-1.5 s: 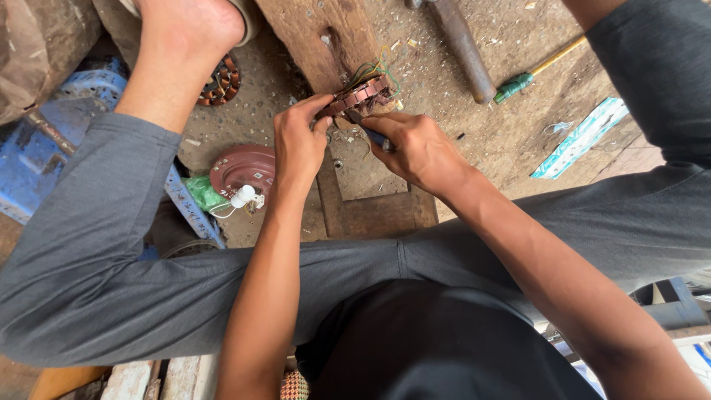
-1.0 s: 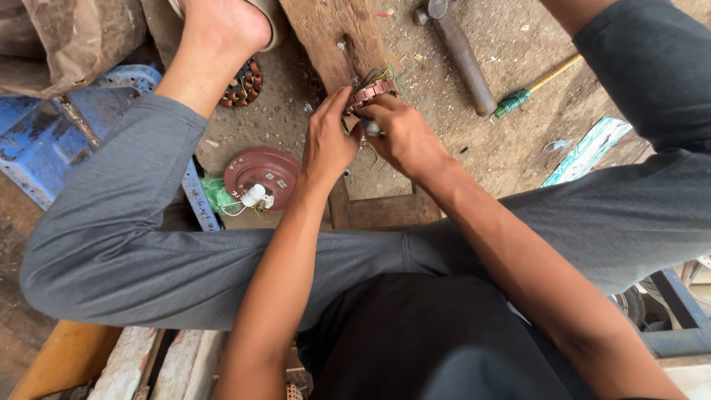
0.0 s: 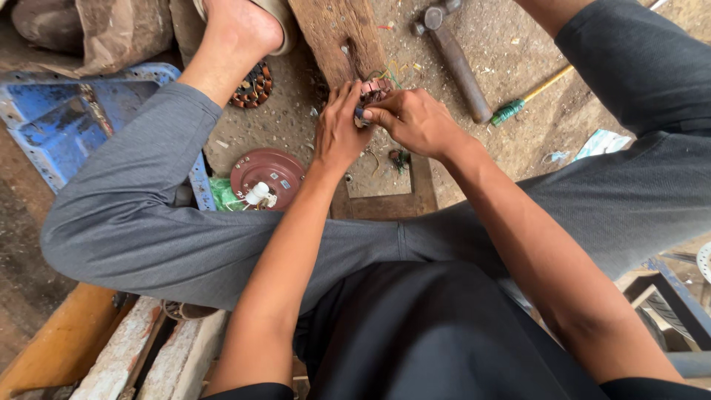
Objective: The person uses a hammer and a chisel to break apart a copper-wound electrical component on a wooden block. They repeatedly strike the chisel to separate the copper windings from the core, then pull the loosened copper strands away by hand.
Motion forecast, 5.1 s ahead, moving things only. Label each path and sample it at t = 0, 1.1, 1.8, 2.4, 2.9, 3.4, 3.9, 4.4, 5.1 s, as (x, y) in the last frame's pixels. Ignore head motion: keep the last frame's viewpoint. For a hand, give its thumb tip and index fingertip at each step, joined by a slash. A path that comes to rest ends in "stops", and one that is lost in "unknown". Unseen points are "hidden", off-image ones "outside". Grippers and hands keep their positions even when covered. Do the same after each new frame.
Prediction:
ball-peen hammer: (453, 61) (445, 44) (422, 127) (433, 121) (419, 121) (417, 121) (398, 125) (400, 119) (444, 22)
blue-handled chisel: (362, 113) (370, 123) (371, 111) (371, 101) (372, 98) (368, 95) hidden hidden (339, 66)
copper-wound motor stator with loose wires: (375, 91) (378, 97) (374, 83) hidden hidden hidden (386, 77) (383, 75) (377, 82)
left hand: (369, 117)/(356, 78) (371, 113)/(366, 85) (375, 96)/(370, 73) (384, 93)/(372, 72) (381, 92)/(369, 70) (382, 88)/(375, 73) (374, 67)/(364, 67) (378, 70)/(366, 74) (352, 48)/(357, 69)
right hand: (367, 112)/(370, 111) (457, 78)/(473, 93) (460, 163)/(472, 146) (453, 162)/(459, 152) (453, 160)/(467, 155) (449, 155)/(469, 142) (432, 154)/(460, 144) (427, 150)/(457, 141) (454, 59)/(489, 69)

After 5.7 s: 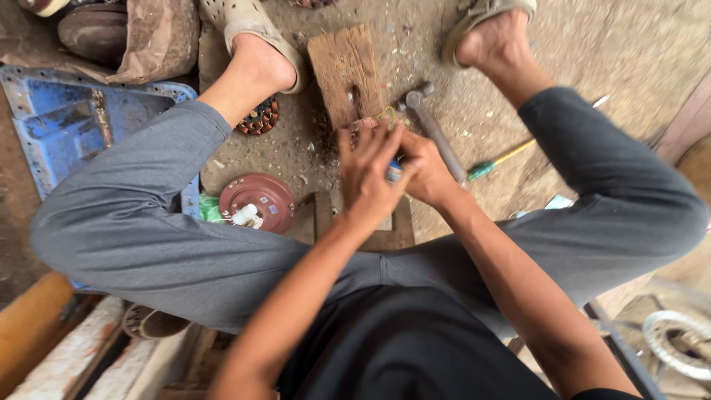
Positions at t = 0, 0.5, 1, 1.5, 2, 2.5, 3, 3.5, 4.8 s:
blue-handled chisel: (393, 169) (533, 155) (484, 165) (479, 160) (529, 195) (515, 180) (516, 183) (505, 182) (497, 175)
copper-wound motor stator with loose wires: (361, 129) (356, 145) (357, 154) (356, 146) (360, 136) (356, 142) (384, 115) (371, 118) (385, 140)
left hand: (421, 155)/(397, 118) (337, 159)/(337, 133) (326, 156)/(339, 140) (335, 145)/(344, 135) (335, 129)/(344, 118) (337, 140)/(340, 127) (370, 105)/(383, 96) (359, 119)/(362, 94) (358, 149)/(373, 133)
right hand: (383, 172)/(384, 141) (502, 151)/(505, 136) (466, 169)/(466, 158) (466, 168)/(466, 159) (505, 191)/(508, 179) (491, 177)/(496, 160) (493, 180)/(498, 164) (488, 184)/(492, 167) (476, 177)/(479, 165)

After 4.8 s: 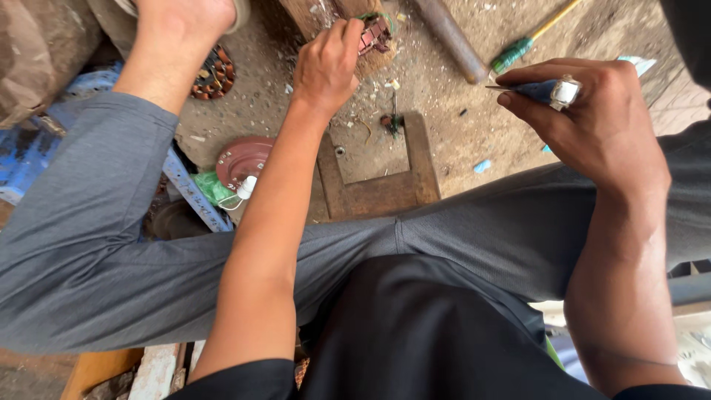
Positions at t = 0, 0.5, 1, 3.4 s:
blue-handled chisel: (535, 90) (526, 82) (397, 59) hidden
copper-wound motor stator with loose wires: (370, 36) (349, 4) (347, 0) hidden
left hand: (340, 58)/(351, 33) (336, 21)/outside outside unknown
right hand: (502, 98)/(507, 78) (491, 90)/(486, 64) (405, 66)/(408, 23) unknown

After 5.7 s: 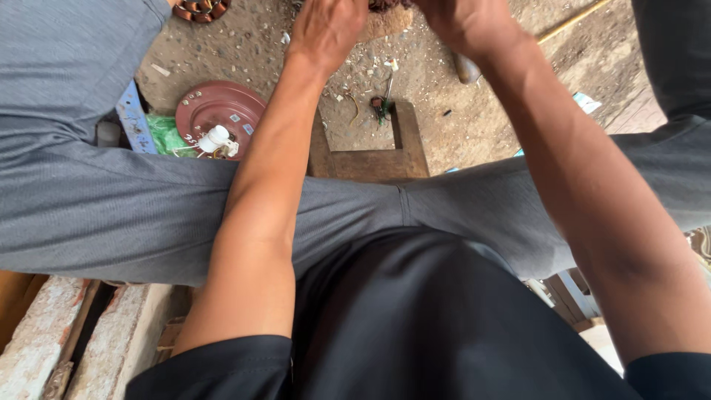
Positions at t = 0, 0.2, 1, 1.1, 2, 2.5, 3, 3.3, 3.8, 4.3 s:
ball-peen hammer: (464, 64) (464, 64) (464, 64) (463, 56) (456, 17) (454, 4) outside (544, 27) (465, 63) (530, 84)
blue-handled chisel: hidden (407, 7) outside outside outside (353, 4) (366, 26) (383, 9) (386, 14) (393, 13)

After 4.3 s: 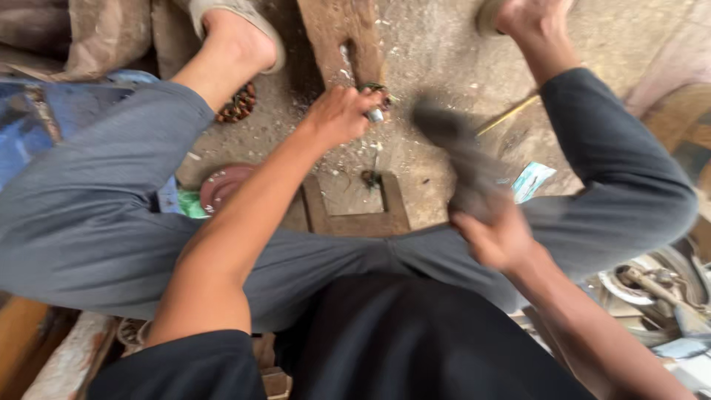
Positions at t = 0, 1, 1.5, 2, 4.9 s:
ball-peen hammer: (469, 167) (445, 150) (478, 170) (526, 179) (397, 121)
blue-handled chisel: (375, 113) (373, 105) (365, 106) (339, 54) hidden
copper-wound motor stator with loose wires: (377, 100) (366, 90) (372, 95) (357, 95) (357, 95)
left hand: (362, 118)/(381, 95) (365, 104)/(377, 88) (354, 107)/(376, 91) (353, 79)/(349, 67) unknown
right hand: (447, 203)/(452, 202) (443, 187)/(445, 189) (486, 199)/(472, 209) (528, 211)/(496, 215) (396, 121)/(390, 147)

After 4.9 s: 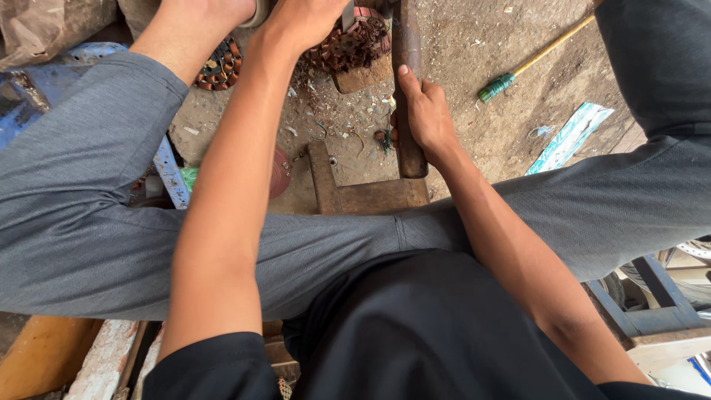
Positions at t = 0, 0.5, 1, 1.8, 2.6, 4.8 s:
ball-peen hammer: (408, 67) (451, 60) (457, 102) outside (425, 51) (425, 51)
blue-handled chisel: hidden (364, 36) (377, 42) outside hidden (408, 9)
copper-wound motor stator with loose wires: (355, 41) (375, 42) (378, 37) (356, 43) (356, 43) (375, 39)
right hand: (406, 67)/(402, 100) (465, 102)/(473, 122) (447, 153)/(456, 150) outside/(471, 9) outside (401, 13)/(401, 14)

